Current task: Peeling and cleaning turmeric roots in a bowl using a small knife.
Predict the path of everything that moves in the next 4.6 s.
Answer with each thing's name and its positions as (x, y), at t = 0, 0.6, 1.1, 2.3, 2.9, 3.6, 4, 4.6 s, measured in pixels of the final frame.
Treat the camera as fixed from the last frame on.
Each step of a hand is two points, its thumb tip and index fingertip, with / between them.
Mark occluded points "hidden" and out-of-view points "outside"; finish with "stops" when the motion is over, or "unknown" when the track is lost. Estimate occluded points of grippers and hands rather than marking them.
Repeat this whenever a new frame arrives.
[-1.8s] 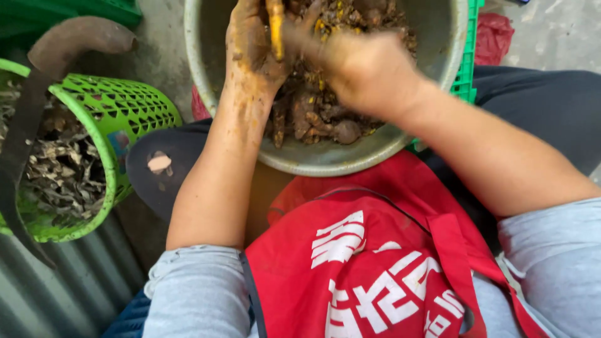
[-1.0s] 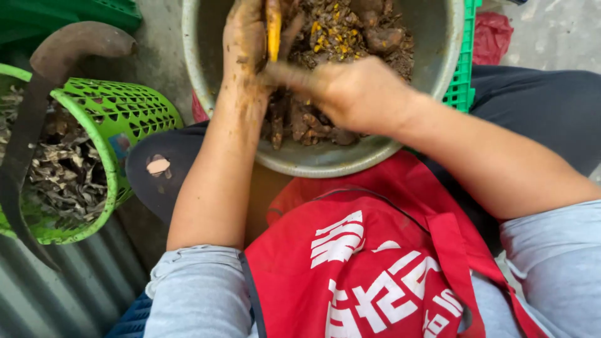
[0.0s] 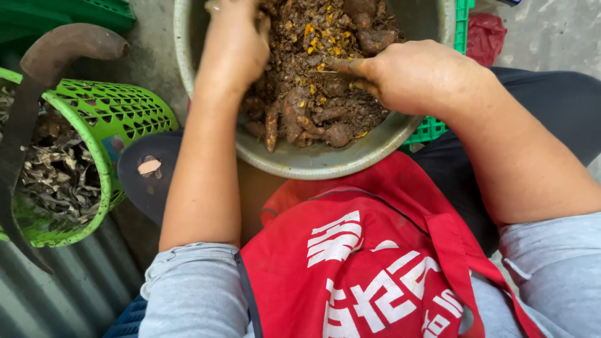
small wooden-handled knife: (343, 73) (346, 71) (345, 55) (346, 48) (336, 37) (324, 25) (310, 29) (302, 41)
knobbly muddy turmeric root cluster: hidden hidden hidden (276, 73) (275, 28) stops
left hand: (251, 36)/outside (260, 68)/(270, 29) (267, 76)/(257, 49) (272, 47)/(268, 18) outside unknown
right hand: (361, 87)/(336, 68) (360, 84)/(336, 64) (370, 71)/(341, 50) (369, 67)/(344, 44) unknown

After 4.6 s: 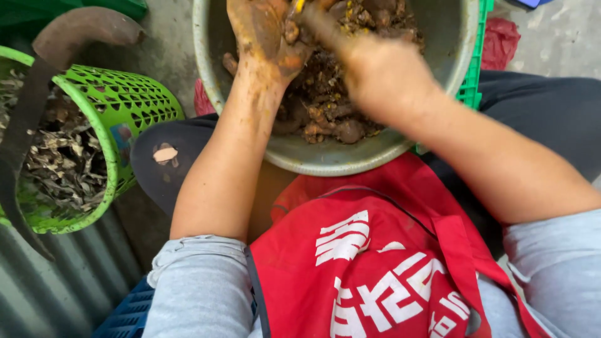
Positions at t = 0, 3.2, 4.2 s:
knobbly muddy turmeric root cluster: (294, 21) (307, 28) (318, 22)
right hand: (354, 68)/(313, 10) (319, 57)/(351, 30) (312, 66)/(353, 48)

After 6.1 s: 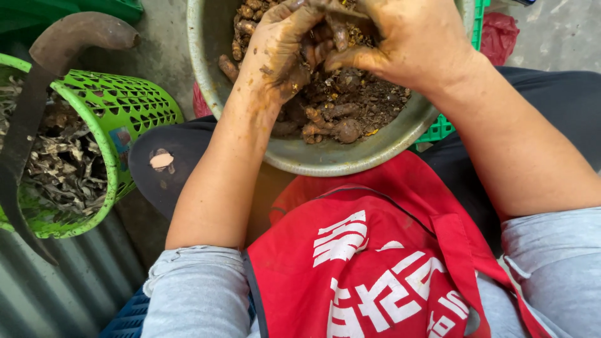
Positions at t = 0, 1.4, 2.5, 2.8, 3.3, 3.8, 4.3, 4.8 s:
small wooden-handled knife: hidden (354, 18) (363, 8) (360, 15) (358, 17) (366, 3) (364, 11) (359, 28)
knobbly muddy turmeric root cluster: (327, 38) (326, 26) (331, 33) (329, 31) (330, 28) (331, 27) (332, 26) (329, 18)
left hand: (322, 5)/(326, 8) outside outside outside outside outside outside outside

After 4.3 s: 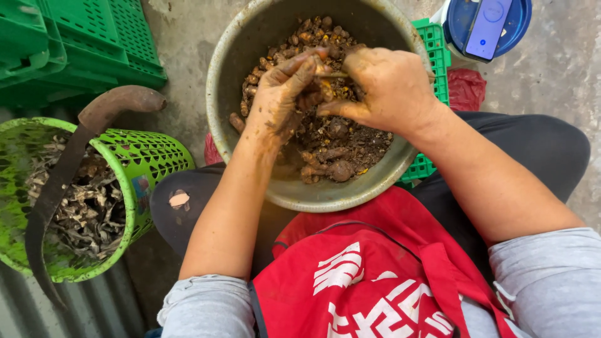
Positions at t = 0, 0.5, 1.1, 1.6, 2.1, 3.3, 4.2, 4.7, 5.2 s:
small wooden-handled knife: (344, 75) (341, 87) (342, 87) (339, 89) (342, 80) (336, 91) (339, 78) (339, 79) (339, 74)
knobbly muddy turmeric root cluster: (319, 87) (316, 81) (318, 81) (316, 82) (316, 86) (318, 83) (318, 69) stops
left hand: (312, 64)/(321, 56) (311, 62)/(319, 52) (313, 63)/(320, 54) (314, 61)/(319, 56) (316, 62)/(320, 58) (314, 58)/(315, 56) (320, 72)/(319, 44) (324, 73)/(323, 47) (326, 76)/(325, 53)
right hand: (320, 108)/(360, 81) (325, 101)/(361, 86) (322, 107)/(363, 89) (323, 108)/(360, 88) (319, 117)/(361, 84) (320, 106)/(351, 89) (331, 82)/(334, 28) (333, 83)/(338, 26) (333, 73)/(335, 22)

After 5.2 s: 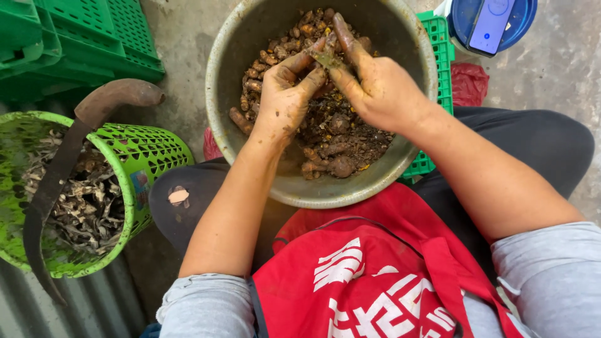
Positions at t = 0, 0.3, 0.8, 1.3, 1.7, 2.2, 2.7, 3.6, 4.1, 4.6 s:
small wooden-handled knife: (340, 69) (338, 70) (348, 55) (349, 51) (348, 68) (351, 64) (360, 87) (363, 100) (374, 100) (360, 83)
knobbly muddy turmeric root cluster: (323, 64) (323, 62) (326, 66) (326, 66) (323, 66) (326, 63) (324, 59) (330, 57) (319, 57) (305, 73)
left hand: (327, 70)/(326, 47) (328, 70)/(328, 48) (327, 74)/(324, 49) (330, 75)/(326, 46) (328, 73)/(323, 54) (328, 73)/(324, 52) (326, 72)/(321, 50) (332, 76)/(328, 54) (311, 58)/(305, 34) (301, 51)/(304, 33)
right hand: (335, 67)/(337, 15) (331, 68)/(334, 15) (340, 57)/(334, 15) (342, 54)/(333, 23) (339, 64)/(328, 34) (340, 60)/(326, 35) (341, 61)/(339, 52) (343, 49)/(332, 45) (343, 59)/(327, 28) (344, 59)/(334, 55)

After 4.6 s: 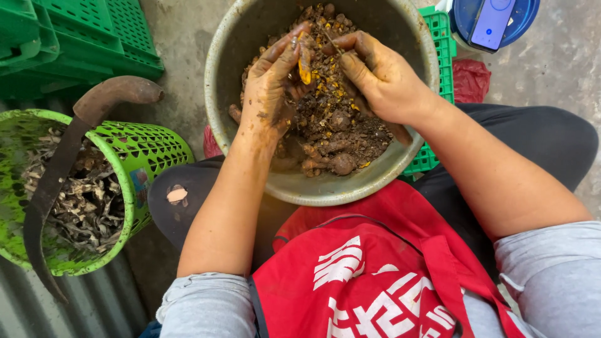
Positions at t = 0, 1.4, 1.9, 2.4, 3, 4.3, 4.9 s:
small wooden-handled knife: (359, 80) (347, 79) (344, 82) (344, 78) (343, 80) (339, 85) (345, 78)
knobbly muddy turmeric root cluster: (303, 69) (318, 94) (316, 93) (317, 90) (320, 89) (319, 82) (320, 81)
left hand: (300, 48)/(302, 30) (317, 64)/(320, 60) (318, 66)/(318, 65) (316, 63)/(315, 61) (319, 61)/(320, 57) (320, 62)/(326, 56) (316, 59)/(322, 44)
right hand: (343, 56)/(333, 51) (315, 115)/(352, 81) (315, 120)/(351, 84) (313, 120)/(350, 83) (314, 115)/(351, 81) (316, 117)/(351, 83) (319, 111)/(350, 78)

